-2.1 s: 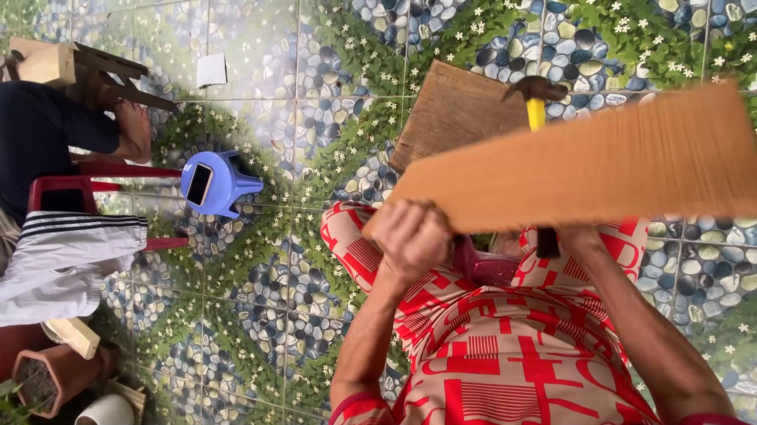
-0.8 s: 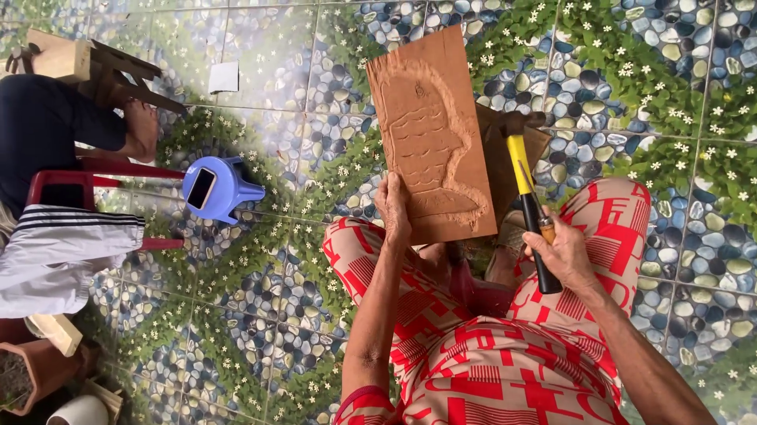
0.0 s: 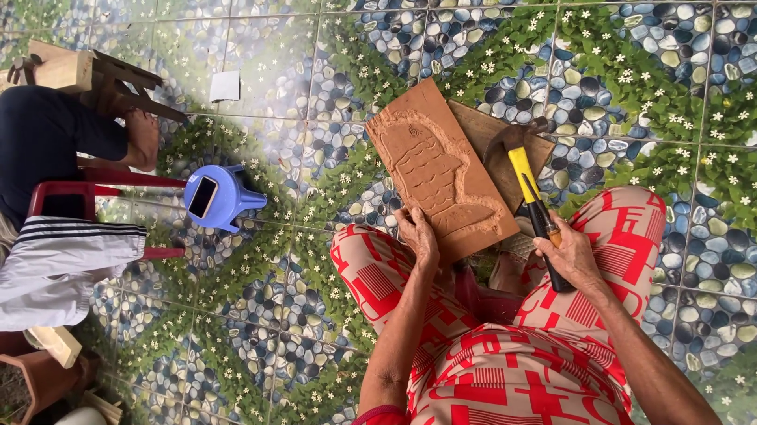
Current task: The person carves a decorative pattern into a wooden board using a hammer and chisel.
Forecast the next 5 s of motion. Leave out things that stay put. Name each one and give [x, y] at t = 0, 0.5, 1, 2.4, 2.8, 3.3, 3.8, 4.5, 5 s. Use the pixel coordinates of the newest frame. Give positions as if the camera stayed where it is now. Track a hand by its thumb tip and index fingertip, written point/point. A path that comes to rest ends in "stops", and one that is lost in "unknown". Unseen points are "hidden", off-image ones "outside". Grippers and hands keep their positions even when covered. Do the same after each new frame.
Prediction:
carved wooden board: [440, 172] [450, 175] [448, 169] [550, 71] [590, 68] [621, 81] [590, 79] [586, 68] [595, 78]
yellow and black claw hammer: [529, 191] [539, 187] [541, 185] [627, 233] stops
wooden-handled chisel: [546, 222] [551, 217] [561, 217] [669, 240] [724, 265] [658, 250] [617, 226] [603, 216] [618, 232]
left hand: [413, 208]/[412, 209] [432, 212]/[426, 211] [450, 222]/[419, 211] [470, 121]/[476, 111] [483, 121]/[507, 121] [502, 131]/[506, 152] [494, 147]/[495, 135] [484, 144]/[496, 158] [482, 146]/[487, 161]
right hand: [531, 244]/[545, 217] [536, 236]/[551, 210] [543, 226]/[560, 206] [633, 243]/[638, 233] [712, 267]/[710, 252] [655, 274]/[673, 219] [624, 234]/[624, 194] [605, 230]/[609, 193] [612, 259]/[621, 216]

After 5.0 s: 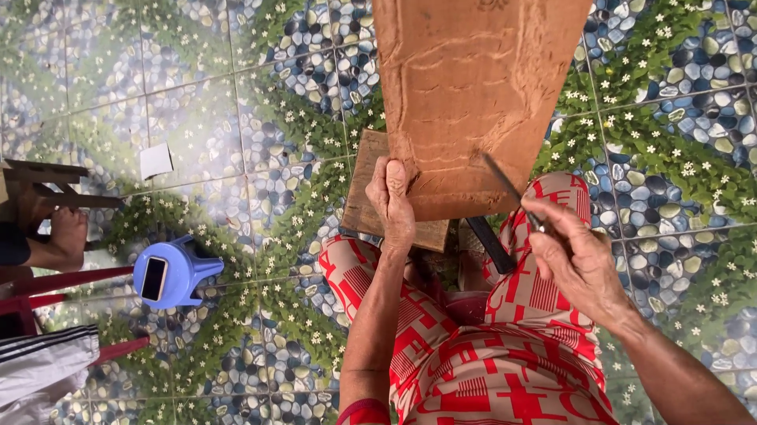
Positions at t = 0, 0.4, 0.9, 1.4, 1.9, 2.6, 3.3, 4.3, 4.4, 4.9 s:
carved wooden board: [471, 89] [474, 92] [460, 102] [400, 155] [391, 178] [382, 190] [374, 187] stops
yellow and black claw hammer: [484, 234] [484, 234] [484, 234] [484, 234] [484, 234] [484, 234] [484, 234] [484, 234] [484, 234] [447, 198]
wooden-handled chisel: [531, 217] [547, 221] [517, 196] [542, 223] [505, 230] [500, 220] [459, 247] [367, 235] [356, 225] [347, 217]
left hand: [395, 166]/[406, 177] [401, 167]/[410, 182] [394, 178]/[404, 186] [367, 218]/[381, 232] [367, 225]/[371, 230] [372, 234]/[370, 240] [459, 271]/[457, 253] [381, 233]/[373, 225] [354, 223]/[360, 213] [333, 213]/[333, 208]
right hand: [533, 243]/[529, 203] [550, 242]/[548, 214] [540, 219]/[525, 191] [541, 238]/[544, 210] [505, 246]/[502, 215] [495, 235]/[503, 217] [473, 264]/[466, 242] [505, 225]/[511, 204] [491, 225]/[502, 203] [469, 206]/[478, 202]

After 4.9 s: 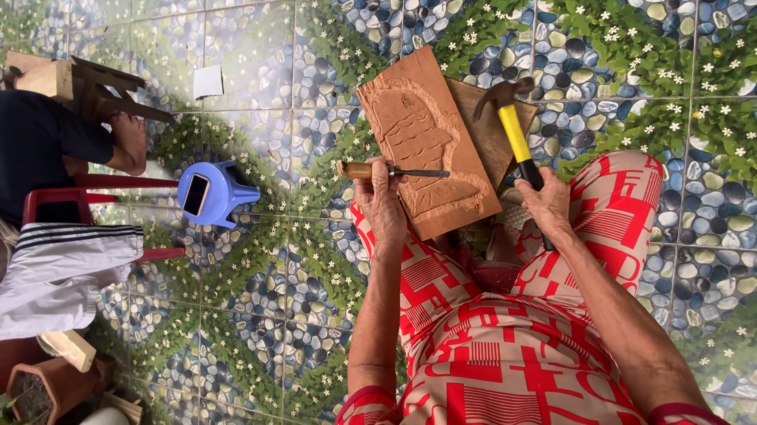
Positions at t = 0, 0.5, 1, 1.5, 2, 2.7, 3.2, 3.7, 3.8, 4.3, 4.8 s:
yellow and black claw hammer: [519, 148] [660, 165] [573, 210] [565, 213] [564, 211] [563, 196] [539, 186] [543, 187] [548, 184] [543, 183] [539, 183]
wooden-handled chisel: [390, 171] [390, 166] [417, 137] [452, 131] [453, 132] [456, 135] [460, 136] [462, 133] stops
left hand: [378, 164]/[378, 159] [369, 161]/[373, 152] [434, 138]/[423, 129] [468, 143]/[455, 129] [468, 138]/[454, 126] [473, 144]/[459, 130] [472, 145]/[465, 133] [476, 143]/[461, 137] [475, 144]/[464, 133] [482, 142]/[464, 138] [481, 137]/[461, 137]
right hand: [518, 182]/[529, 180] [621, 190]/[628, 188] [555, 218]/[557, 224] [545, 214]/[550, 225] [544, 215]/[550, 226] [546, 204]/[548, 214] [532, 213]/[521, 196] [541, 213]/[531, 202] [547, 211]/[534, 200] [546, 208]/[534, 206] [548, 201]/[534, 205]

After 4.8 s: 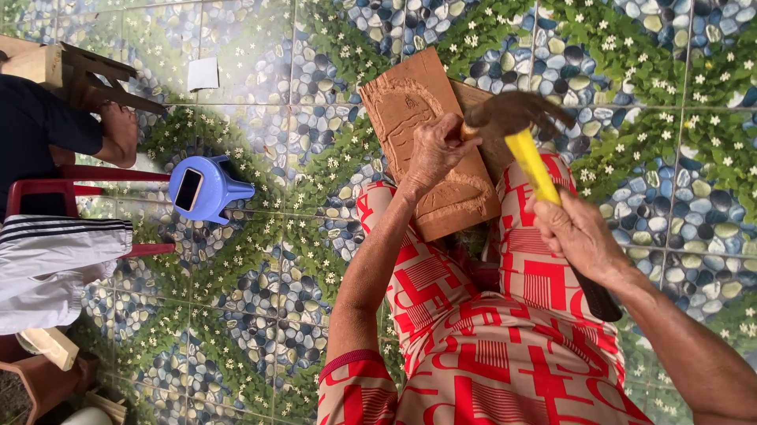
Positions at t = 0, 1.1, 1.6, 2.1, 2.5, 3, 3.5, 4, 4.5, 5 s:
yellow and black claw hammer: [543, 189] [552, 188] [544, 194] [543, 186] [539, 180] [547, 172] [557, 166] [568, 161] [555, 171] [550, 165]
wooden-handled chisel: [465, 133] [437, 114] [449, 117] [463, 125] [469, 126] [468, 126] [468, 123] stops
left hand: [479, 140]/[460, 139] [466, 108]/[451, 121] [474, 119]/[466, 112] [488, 127]/[487, 114] [486, 134]/[487, 125] [485, 131]/[485, 129] [491, 121]/[477, 132] [491, 117]/[477, 129] [491, 117]/[480, 129] [486, 115]/[477, 124]
right hand: [546, 205]/[531, 210] [549, 209]/[535, 208] [543, 215]/[528, 215] [544, 208]/[528, 205] [541, 194]/[531, 207] [554, 186]/[548, 207] [560, 196]/[548, 197] [559, 189]/[550, 190] [554, 192]/[541, 195] [551, 185]/[537, 188]

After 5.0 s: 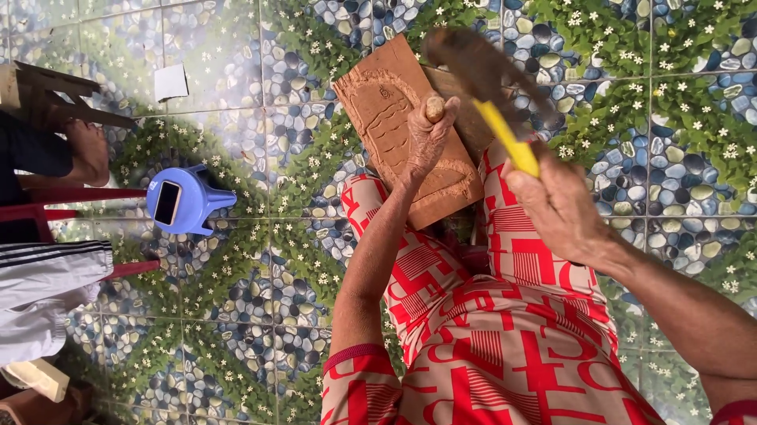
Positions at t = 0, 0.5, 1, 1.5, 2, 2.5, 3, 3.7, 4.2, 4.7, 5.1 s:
yellow and black claw hammer: [518, 149] [527, 150] [520, 158] [517, 157] [509, 155] [499, 154] [513, 148] [500, 156] [495, 160] [507, 157] [499, 162]
left hand: [455, 103]/[447, 112] [443, 98]/[432, 117] [446, 101]/[438, 116] [456, 103]/[444, 120] [454, 111]/[447, 122] [451, 117]/[445, 131] [444, 106]/[435, 122] [447, 118]/[444, 125] [447, 114]/[451, 110] [443, 114]/[443, 117] [445, 125]/[441, 117]
right hand: [520, 168]/[508, 173] [533, 176]/[518, 182] [523, 183]/[516, 191] [522, 181]/[514, 187] [517, 175]/[516, 188] [506, 168]/[511, 184] [527, 174]/[515, 187] [509, 171]/[516, 192] [507, 174]/[502, 193] [516, 178]/[518, 195] [511, 181]/[510, 195]

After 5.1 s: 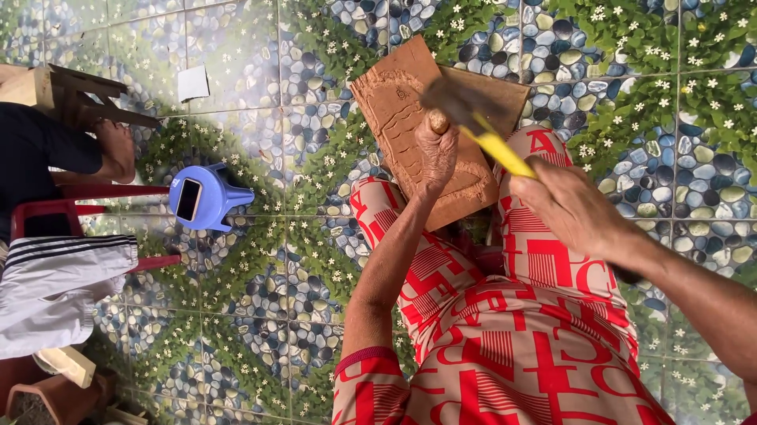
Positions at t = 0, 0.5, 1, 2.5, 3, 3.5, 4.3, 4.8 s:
yellow and black claw hammer: [511, 163] [505, 162] [548, 154] [535, 156] [538, 157] [532, 155] stops
right hand: [524, 182]/[523, 196] [514, 169]/[518, 191] [555, 183]/[532, 175] [551, 179]/[542, 200] [557, 184]/[539, 196] [534, 170]/[542, 195] [542, 183]/[542, 198] [544, 182]/[549, 210]

